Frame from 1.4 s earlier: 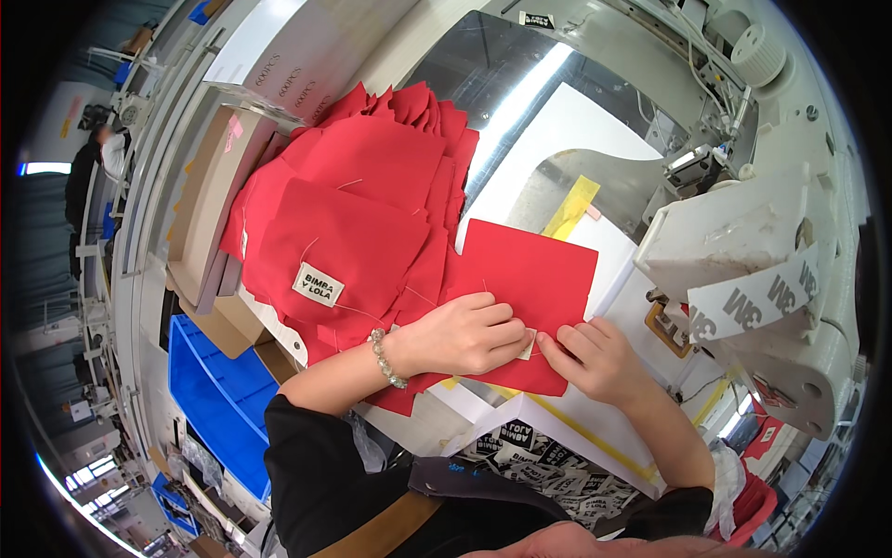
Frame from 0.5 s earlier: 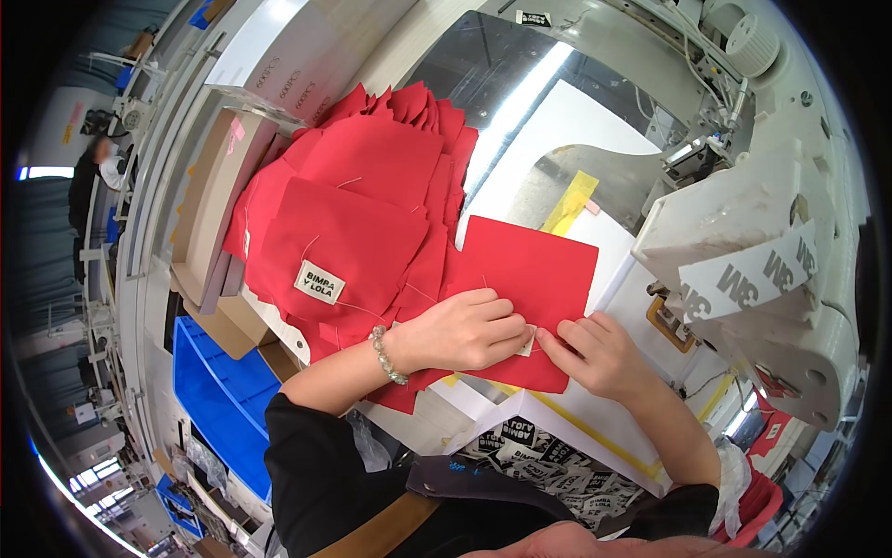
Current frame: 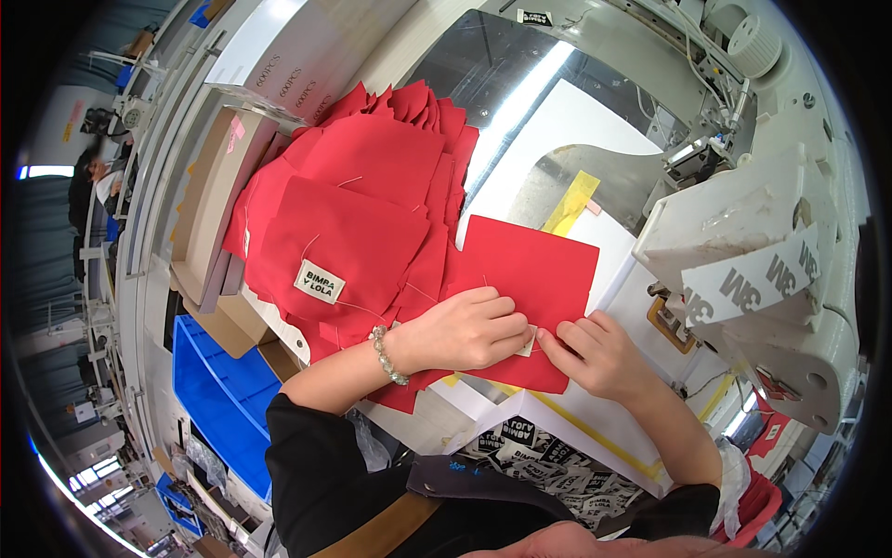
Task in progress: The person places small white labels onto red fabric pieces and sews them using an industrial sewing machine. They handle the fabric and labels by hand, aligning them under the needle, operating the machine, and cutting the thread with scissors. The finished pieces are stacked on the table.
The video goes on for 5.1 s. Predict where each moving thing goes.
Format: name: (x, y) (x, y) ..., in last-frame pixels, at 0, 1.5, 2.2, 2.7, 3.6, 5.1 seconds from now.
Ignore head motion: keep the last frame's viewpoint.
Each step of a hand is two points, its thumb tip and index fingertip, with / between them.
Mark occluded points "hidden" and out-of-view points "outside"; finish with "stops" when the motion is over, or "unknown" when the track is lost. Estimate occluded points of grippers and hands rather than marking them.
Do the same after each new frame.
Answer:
left hand: (510, 341)/(518, 331) (513, 338)/(522, 328) (506, 341)/(522, 328) (437, 345)/(457, 328) (536, 442)/(555, 445) (602, 450)/(622, 435)
right hand: (559, 352)/(548, 335) (562, 350)/(551, 335) (563, 348)/(552, 335) (606, 379)/(597, 363) (692, 524)/(703, 520) (623, 480)/(625, 480)

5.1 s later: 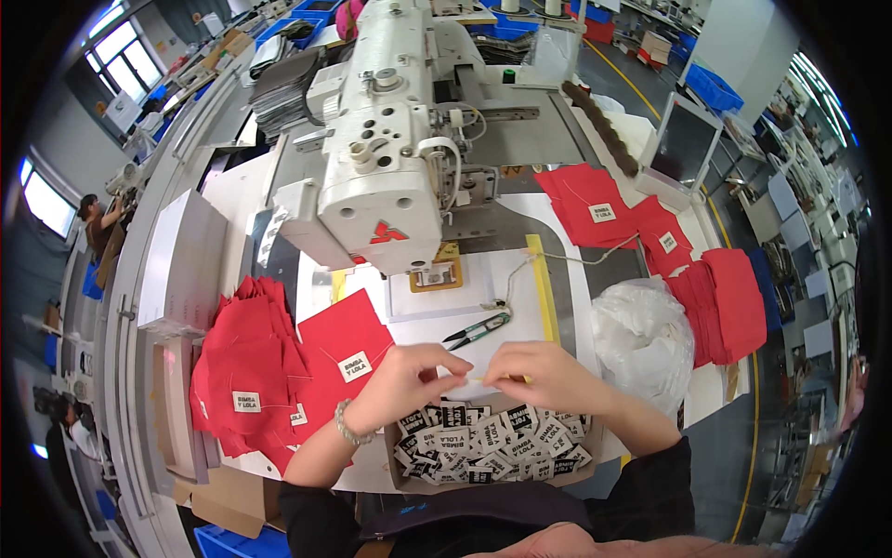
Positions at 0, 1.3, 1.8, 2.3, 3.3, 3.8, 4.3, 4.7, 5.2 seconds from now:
plain red fabric piece: (734, 297) (734, 297) (734, 297) (734, 297) (734, 297) (734, 297) (732, 295) (709, 309) (492, 328)
green and black thread snips: (477, 331) (477, 331) (477, 331) (477, 331) (477, 331) (477, 331) (477, 331) (477, 331) (494, 323)
left hand: (458, 382)/(461, 363) (420, 334)/(413, 293) (444, 340)/(441, 302) (469, 329)/(454, 281) (463, 320)/(456, 281) (427, 375)/(431, 358) (349, 364)/(342, 340) (362, 357)/(356, 330) (471, 327)/(492, 296)
right hand: (497, 387)/(493, 384) (476, 335)/(461, 307) (476, 332)/(459, 300) (477, 330)/(461, 299) (482, 325)/(466, 301) (745, 318)/(748, 309) (739, 326)/(741, 325) (723, 317)/(730, 313) (500, 316)/(502, 315)

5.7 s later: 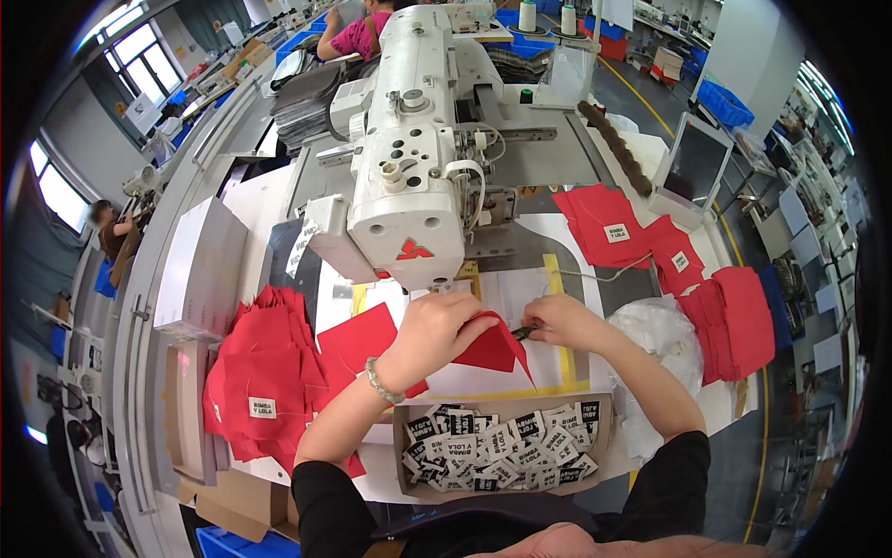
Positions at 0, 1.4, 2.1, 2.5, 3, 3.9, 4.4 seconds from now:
plain red fabric piece: (495, 347) (547, 309) (493, 292) (460, 296) (458, 303) stops
green and black thread snips: (525, 332) (580, 362) stops
left hand: (487, 322)/(482, 316) (490, 351)/(503, 343) (440, 335)/(447, 326) (416, 332)/(419, 317) (420, 341)/(416, 326) stops
right hand: (535, 336)/(532, 328) (582, 352)/(571, 334) (540, 327)/(521, 307) (510, 318)/(494, 303) (505, 321)/(490, 307) (531, 315)/(512, 311) (531, 322)/(515, 317)

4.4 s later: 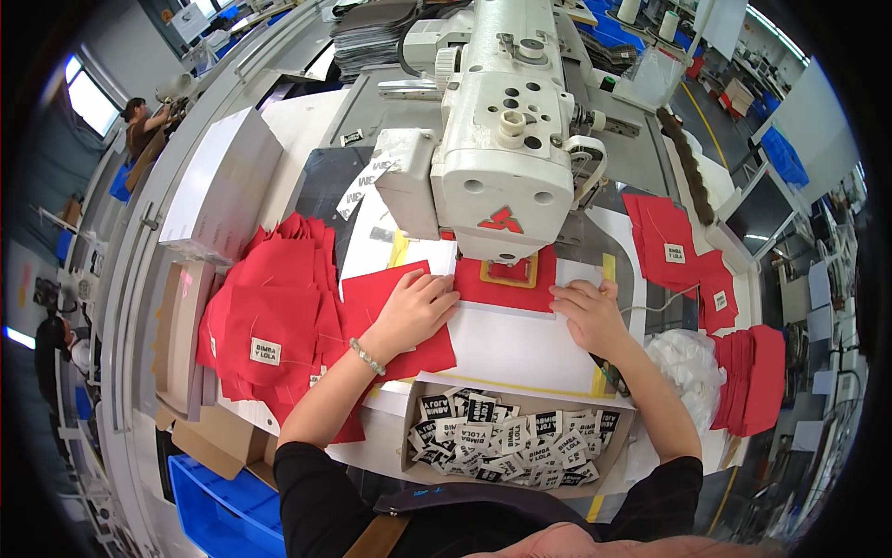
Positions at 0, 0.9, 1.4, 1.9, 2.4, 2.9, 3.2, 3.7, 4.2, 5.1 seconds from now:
white BIMBA Y LOLA label: hidden hidden hidden hidden (542, 406) (524, 368) (520, 340) (520, 320) (513, 278) (515, 273)
left hand: (451, 308)/(456, 296) (449, 310)/(456, 296) (455, 359)/(463, 345) (488, 403)/(501, 395) (519, 417)/(534, 389) (518, 359)/(534, 319) (513, 333)/(526, 295) (500, 316)/(507, 298) (489, 316)/(503, 284) (493, 326)/(504, 292)
right hand: (571, 317)/(558, 308) (561, 314)/(555, 297) (588, 422)/(577, 409) (557, 435)/(555, 415) (559, 411)/(555, 407) (533, 358)/(529, 354) (532, 332)/(531, 323) (534, 318)/(534, 306) (522, 276)/(521, 270) (522, 270)/(521, 253)

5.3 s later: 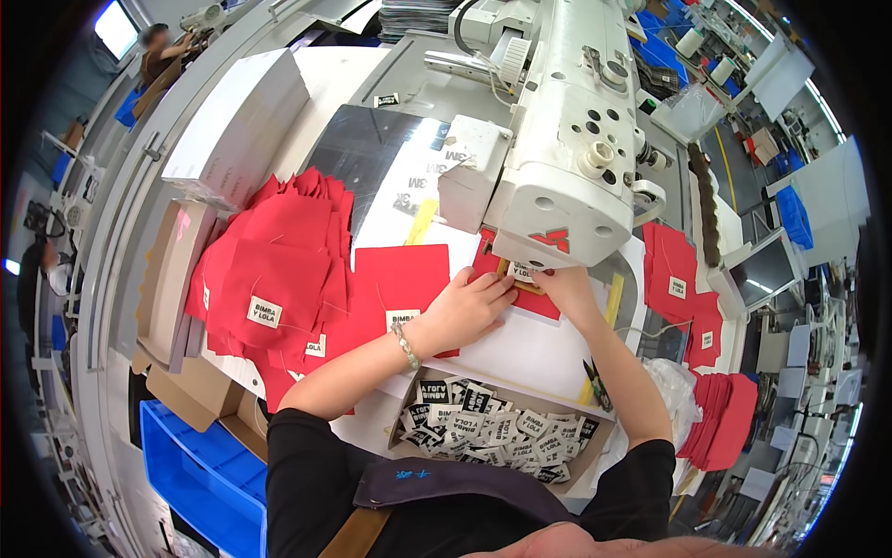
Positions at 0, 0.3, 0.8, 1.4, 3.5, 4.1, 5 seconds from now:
white BIMBA Y LOLA label: (525, 272) (526, 272) (523, 272) (543, 415) hidden hidden hidden
white BIMBA Y LOLA label: hidden hidden hidden hidden (539, 357) (537, 327) (525, 342)
left hand: (497, 323)/(513, 291) (499, 321)/(512, 286) (487, 312)/(496, 281) (460, 319)/(475, 296) (528, 352)/(535, 323) (513, 308)/(530, 299) (531, 353)/(528, 340)
right hand: (533, 270)/(535, 253) (533, 270)/(534, 258) (531, 271)/(534, 259) (557, 408)/(546, 399) (552, 360)/(558, 337) (544, 337)/(542, 319) (534, 349)/(539, 331)

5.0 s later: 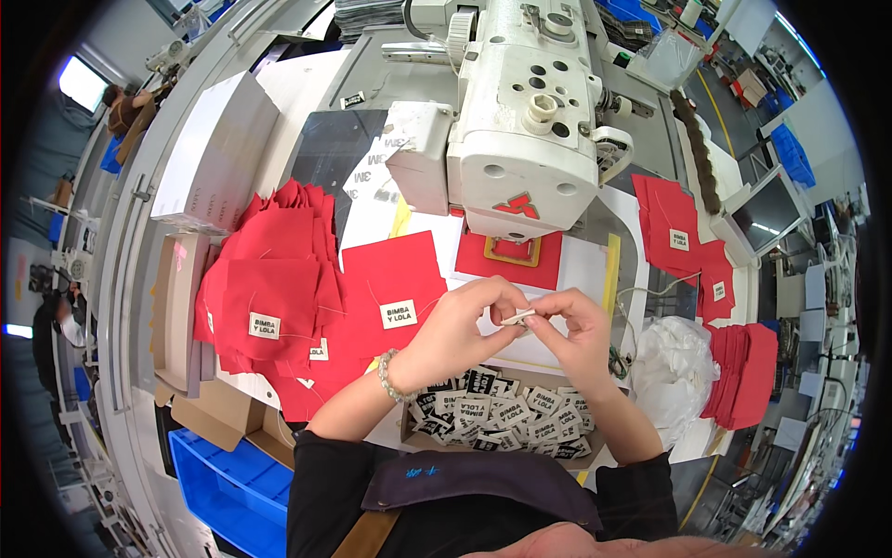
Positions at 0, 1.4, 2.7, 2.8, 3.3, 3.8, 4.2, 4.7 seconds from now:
white BIMBA Y LOLA label: (519, 318) (524, 351) (524, 361) (525, 362) (528, 356) (525, 361) (525, 345) (515, 351)
left hand: (525, 330)/(520, 316) (505, 354)/(509, 357) (507, 367)/(521, 364) (510, 368)/(520, 365) (517, 376)/(508, 367) (524, 375)/(518, 355) (519, 356)/(524, 338) (516, 345)/(516, 321)
right hand: (529, 325)/(532, 305) (537, 356)/(550, 355) (542, 376)/(537, 381) (544, 376)/(536, 382) (540, 377)/(538, 374) (533, 361)/(537, 359) (527, 351)/(530, 339) (525, 344)/(527, 339)

